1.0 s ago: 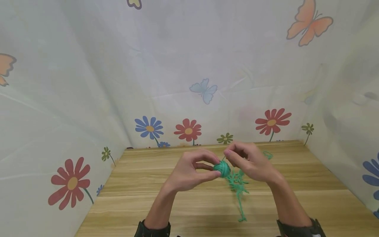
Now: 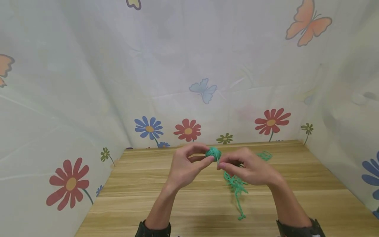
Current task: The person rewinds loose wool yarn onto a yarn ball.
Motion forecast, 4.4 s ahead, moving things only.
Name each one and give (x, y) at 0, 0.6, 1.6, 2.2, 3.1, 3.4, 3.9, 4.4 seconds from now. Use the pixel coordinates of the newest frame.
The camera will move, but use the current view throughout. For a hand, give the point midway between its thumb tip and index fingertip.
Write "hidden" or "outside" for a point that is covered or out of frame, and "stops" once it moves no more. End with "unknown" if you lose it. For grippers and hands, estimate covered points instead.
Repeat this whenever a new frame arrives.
green yarn ball: (214, 155) (217, 157) (220, 163) (215, 155) (221, 166) (222, 168) (218, 159) (213, 153)
left hand: (214, 154) (215, 155) (219, 162) (215, 153) (218, 165) (220, 166) (217, 158) (213, 152)
right hand: (223, 168) (221, 174) (229, 153) (223, 167) (224, 166) (226, 159) (229, 157) (222, 171)

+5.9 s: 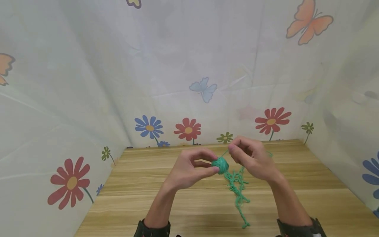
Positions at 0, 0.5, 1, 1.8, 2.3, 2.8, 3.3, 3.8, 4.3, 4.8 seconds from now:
green yarn ball: (220, 166) (216, 160) (212, 151) (216, 158) (220, 166) (217, 161) (214, 156) (216, 156) (216, 157) (213, 154)
left hand: (219, 164) (216, 158) (211, 151) (213, 156) (218, 164) (217, 160) (216, 154) (217, 155) (218, 156) (214, 152)
right hand: (232, 151) (229, 156) (219, 170) (221, 167) (226, 155) (226, 153) (223, 157) stops

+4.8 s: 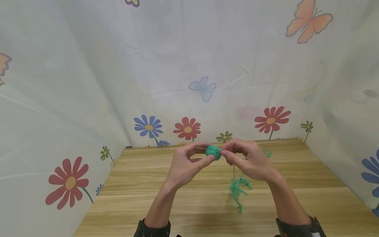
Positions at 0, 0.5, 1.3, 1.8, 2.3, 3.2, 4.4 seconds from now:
green yarn ball: (214, 153) (211, 149) (219, 164) (218, 163) (214, 154) (216, 157) (212, 153)
loose tangled green yarn: (238, 188) (237, 192) (239, 184) (239, 180) (237, 184) stops
left hand: (215, 151) (211, 148) (219, 162) (219, 163) (214, 153) (214, 155) (213, 152)
right hand: (225, 155) (220, 166) (223, 159) (226, 156) (223, 166) (222, 165) (223, 162)

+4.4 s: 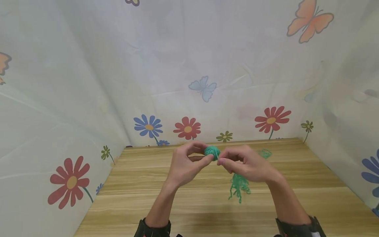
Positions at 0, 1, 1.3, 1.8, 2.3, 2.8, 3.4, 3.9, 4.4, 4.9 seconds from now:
green yarn ball: (212, 153) (217, 163) (218, 166) (215, 159) (212, 151) (216, 160) (219, 168) (216, 161) (213, 155) (211, 151)
loose tangled green yarn: (239, 185) (238, 193) (236, 192) (237, 192) (234, 194) (233, 193) (238, 191) stops
left hand: (213, 152) (216, 159) (218, 163) (216, 157) (211, 150) (213, 156) (219, 165) (217, 159) (214, 154) (210, 150)

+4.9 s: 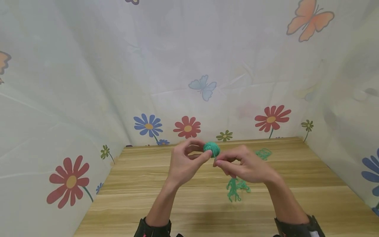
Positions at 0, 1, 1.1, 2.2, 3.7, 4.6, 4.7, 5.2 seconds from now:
green yarn ball: (211, 150) (218, 163) (219, 164) (215, 160) (216, 159) (218, 166) (218, 165) (212, 153)
loose tangled green yarn: (236, 188) (240, 182) (241, 182) (243, 177) (235, 185) (238, 182) (238, 181) (240, 192)
left hand: (211, 149) (217, 158) (218, 160) (216, 158) (214, 155) (219, 164) (218, 163) (213, 152)
right hand: (220, 166) (222, 158) (223, 157) (234, 153) (223, 164) (231, 155) (232, 154) (228, 165)

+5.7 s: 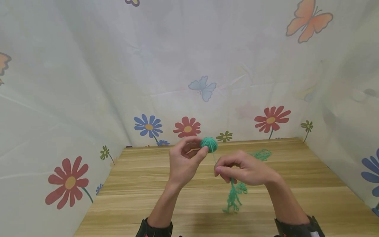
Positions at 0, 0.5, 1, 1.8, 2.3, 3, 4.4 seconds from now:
green yarn ball: (208, 145) (215, 153) (222, 166) (216, 157) (212, 149) (213, 150) (217, 157)
loose tangled green yarn: (235, 195) (237, 194) (241, 187) (241, 188) (236, 192) (236, 195) (243, 183)
left hand: (207, 144) (213, 150) (220, 161) (217, 154) (212, 146) (211, 147) (217, 155)
right hand: (221, 172) (222, 167) (231, 155) (229, 160) (223, 169) (221, 169) (230, 157)

